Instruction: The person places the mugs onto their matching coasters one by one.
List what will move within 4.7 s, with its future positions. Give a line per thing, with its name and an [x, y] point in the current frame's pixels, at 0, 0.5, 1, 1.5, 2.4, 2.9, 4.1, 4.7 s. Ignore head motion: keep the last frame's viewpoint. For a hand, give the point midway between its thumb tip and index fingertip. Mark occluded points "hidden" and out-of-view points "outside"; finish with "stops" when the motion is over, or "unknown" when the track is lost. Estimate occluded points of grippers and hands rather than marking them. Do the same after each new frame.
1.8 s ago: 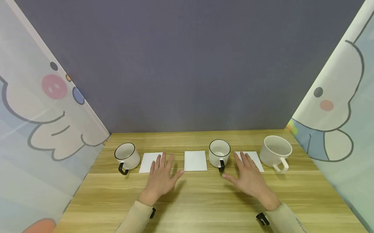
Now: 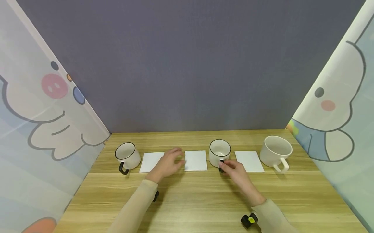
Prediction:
small white mug with black rim and handle: [220, 153] [220, 153] [219, 153] [219, 153] [219, 152] [219, 149] [210, 146] [206, 145]
right hand: [221, 166] [220, 166] [219, 167] [221, 166] [218, 167] [218, 164] [209, 161] [204, 160]

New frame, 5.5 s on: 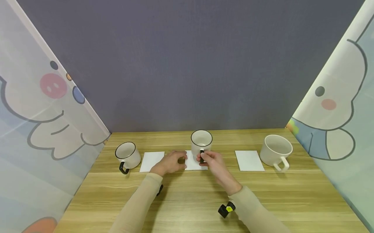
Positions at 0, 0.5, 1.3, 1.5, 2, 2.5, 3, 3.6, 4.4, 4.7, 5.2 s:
small white mug with black rim and handle: [202, 144] [199, 146] [197, 149] stops
right hand: [199, 158] [196, 158] [194, 162] [193, 163] [192, 165] [192, 165] [192, 165] [197, 166] [221, 162] [228, 160] [244, 155]

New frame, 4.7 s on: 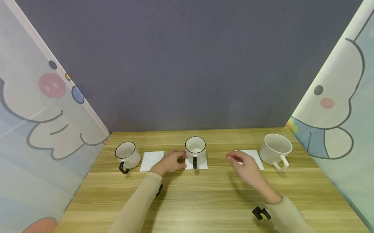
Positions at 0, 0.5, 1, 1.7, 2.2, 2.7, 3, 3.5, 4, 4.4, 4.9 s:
left hand: [186, 166] [185, 166] [186, 165] [186, 166] [186, 165] [186, 165] [186, 165] [186, 166] [182, 161] [181, 151] [189, 144]
right hand: [228, 159] [244, 154] [260, 149] [291, 148] [293, 156] [286, 159] [283, 159] [283, 160] [285, 163] stops

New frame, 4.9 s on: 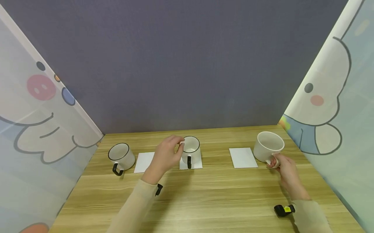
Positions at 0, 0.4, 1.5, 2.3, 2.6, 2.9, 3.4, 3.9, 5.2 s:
left hand: [183, 145] [196, 143] [228, 143] [234, 150] [236, 154] [236, 160] [236, 164] stops

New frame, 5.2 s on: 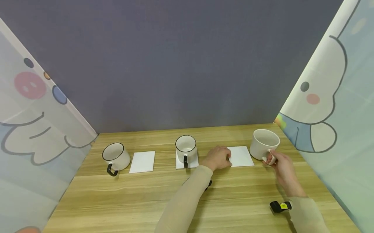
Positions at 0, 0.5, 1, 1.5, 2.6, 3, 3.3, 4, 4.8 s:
large all-white mug: [264, 145] [265, 144] [263, 142] [258, 142] [247, 144] [244, 145] stops
right hand: [274, 156] [274, 156] [272, 156] [267, 156] [255, 158] [252, 159] stops

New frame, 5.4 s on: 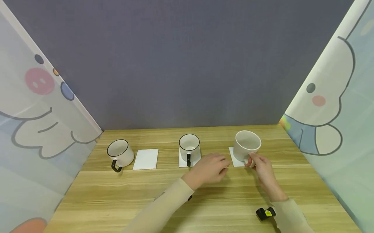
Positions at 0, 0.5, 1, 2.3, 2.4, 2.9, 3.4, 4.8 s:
left hand: [226, 173] [217, 162] [201, 155] [143, 143] [140, 143] [122, 147] [111, 155] [114, 164]

